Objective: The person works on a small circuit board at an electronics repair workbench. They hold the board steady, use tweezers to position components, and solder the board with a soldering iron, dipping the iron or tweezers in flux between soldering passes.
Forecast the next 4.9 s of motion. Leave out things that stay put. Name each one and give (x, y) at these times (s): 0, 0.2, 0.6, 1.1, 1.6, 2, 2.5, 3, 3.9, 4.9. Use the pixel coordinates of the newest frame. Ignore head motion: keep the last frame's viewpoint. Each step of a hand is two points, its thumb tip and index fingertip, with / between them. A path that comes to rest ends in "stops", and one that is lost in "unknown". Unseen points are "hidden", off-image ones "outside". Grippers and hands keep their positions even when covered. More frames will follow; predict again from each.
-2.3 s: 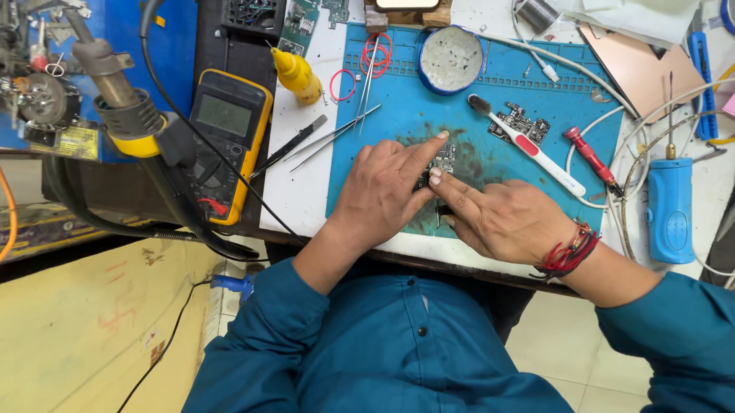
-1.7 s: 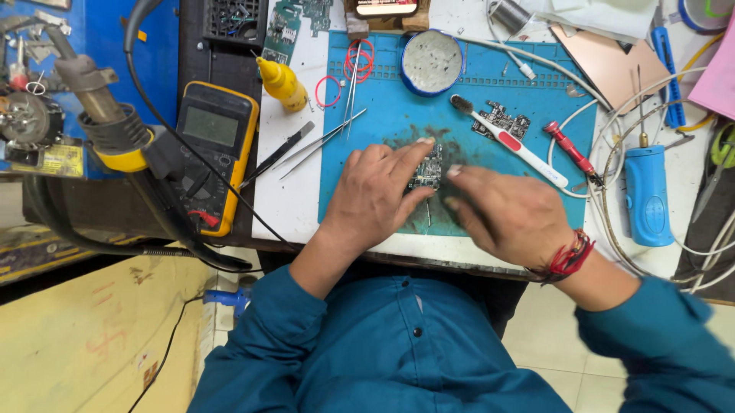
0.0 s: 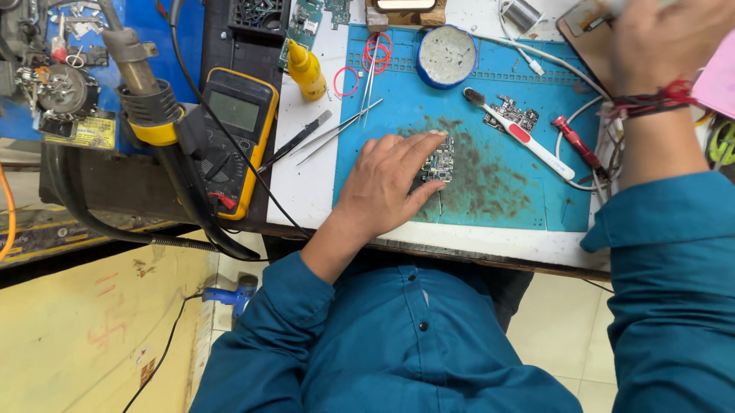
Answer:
white tissue sheet: hidden (663, 27) (499, 224) (470, 269) (460, 277) (467, 257) (507, 201) (603, 12) hidden hidden
small folded piece of white tissue: hidden hidden hidden hidden hidden hidden (662, 211) (553, 208) (462, 217) (457, 215)
left hand: (440, 187)/(440, 132) (442, 188)/(439, 133) (456, 241)/(452, 185) (468, 236)/(470, 231) (474, 243)/(468, 236) (462, 241)/(481, 227) (500, 145)/(499, 139) (560, 192)/(548, 142) (453, 212)/(467, 207) (453, 220)/(464, 205)

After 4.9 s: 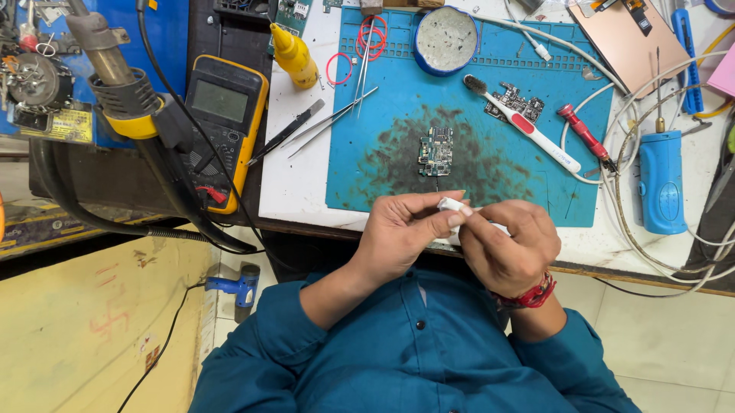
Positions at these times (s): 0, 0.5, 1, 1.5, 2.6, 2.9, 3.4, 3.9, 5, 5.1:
small folded piece of white tissue: (457, 209) (463, 219) (474, 160) (450, 148) (458, 163) (460, 167) (458, 171) (469, 172) (457, 164) (454, 163)
left hand: (452, 214)/(465, 198) (453, 225)/(461, 211) (443, 187)/(428, 118) (440, 185)/(440, 112) (442, 185)/(443, 117) (443, 183)/(442, 118) (442, 185)/(443, 120) stops
right hand: (467, 220)/(466, 207) (467, 229)/(470, 208) (482, 167)/(486, 158) (452, 157)/(457, 151) (454, 163)/(457, 156) (459, 168)/(458, 159) (458, 176)/(457, 165) (464, 180)/(462, 171) (466, 167)/(463, 156) (464, 167)/(459, 158)

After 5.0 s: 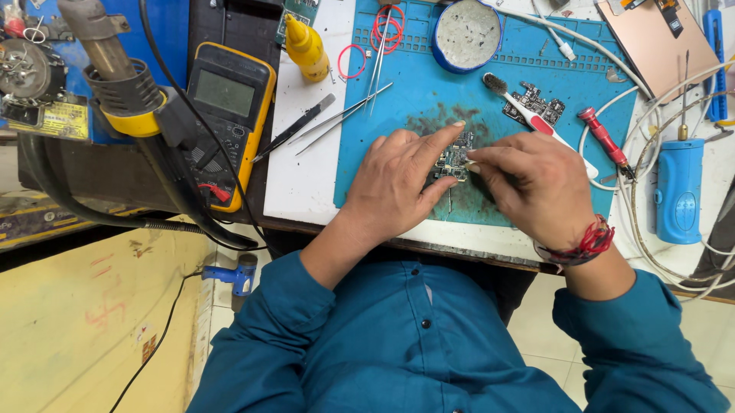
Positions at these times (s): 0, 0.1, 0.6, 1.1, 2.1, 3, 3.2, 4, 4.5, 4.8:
right hand: (478, 167)/(476, 156) (476, 167)/(471, 158) (479, 164)/(478, 156) (474, 167)/(475, 160) (465, 173)/(465, 164) (465, 173)/(463, 163) (478, 182)/(470, 172) (478, 167)/(473, 153) (477, 182)/(468, 171) (472, 176)/(464, 165)

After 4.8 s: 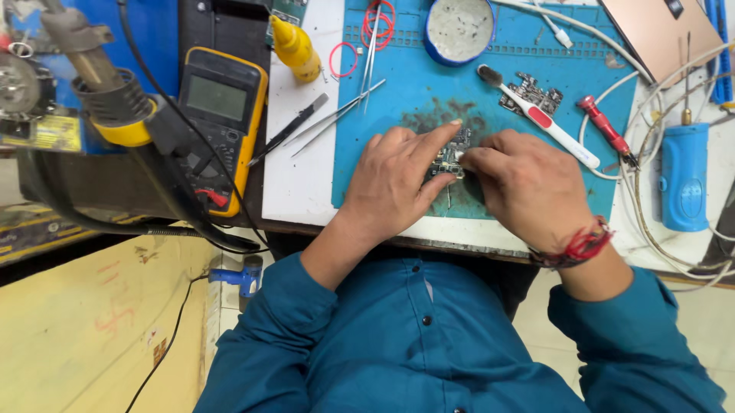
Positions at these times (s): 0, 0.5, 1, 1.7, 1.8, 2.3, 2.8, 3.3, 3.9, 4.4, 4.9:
small folded piece of white tissue: hidden hidden hidden (493, 152) (498, 145) (510, 154) (499, 153) (459, 158) hidden hidden hidden
right hand: (471, 170)/(463, 160) (474, 172)/(465, 162) (518, 161)/(496, 137) (501, 155)/(500, 142) (500, 153)/(493, 138) (507, 158)/(503, 144) (495, 154)/(498, 140) (471, 163)/(467, 154) stops

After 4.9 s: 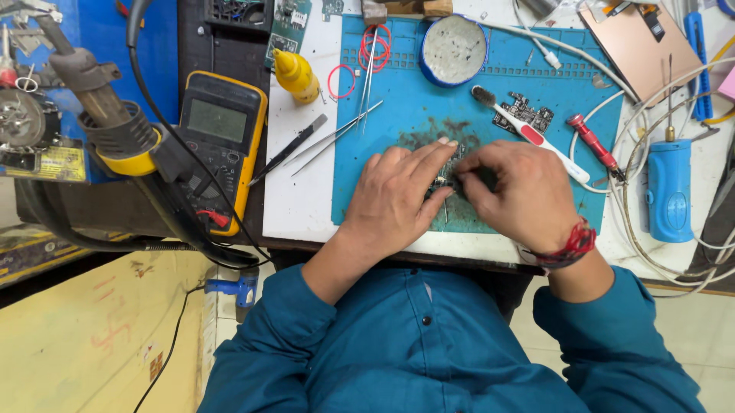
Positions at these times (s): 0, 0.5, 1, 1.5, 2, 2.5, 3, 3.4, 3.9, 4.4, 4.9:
small folded piece of white tissue: hidden hidden hidden hidden hidden (481, 143) (479, 168) (452, 166) hidden hidden hidden
left hand: (446, 193)/(453, 140) (445, 194)/(450, 141) (446, 194)/(441, 124) (441, 196)/(442, 122) (443, 196)/(441, 120) (448, 194)/(444, 122) (441, 196)/(450, 135) (444, 194)/(454, 141) stops
right hand: (464, 176)/(463, 169) (462, 173)/(460, 166) (460, 175)/(458, 169) (451, 175)/(450, 168) (454, 173)/(453, 167) (484, 140)/(489, 136) (481, 167)/(485, 164) (459, 170)/(463, 165) (459, 170)/(464, 166) (458, 179)/(465, 174) (457, 178)/(461, 176)

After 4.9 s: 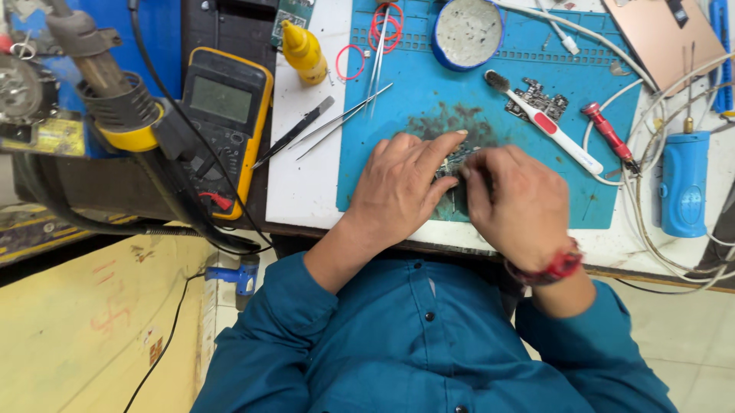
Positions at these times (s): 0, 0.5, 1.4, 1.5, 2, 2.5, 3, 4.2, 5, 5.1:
small folded piece of white tissue: hidden hidden hidden hidden hidden hidden hidden hidden (467, 168) (533, 123)
right hand: (465, 168)/(469, 166) (460, 168)/(464, 163) (459, 174)/(465, 168) (460, 166)/(466, 162) (458, 169)/(463, 165) (455, 170)/(462, 167) (457, 169)/(463, 166) (456, 171)/(463, 168) (476, 167)/(479, 159) (534, 122)/(541, 119)

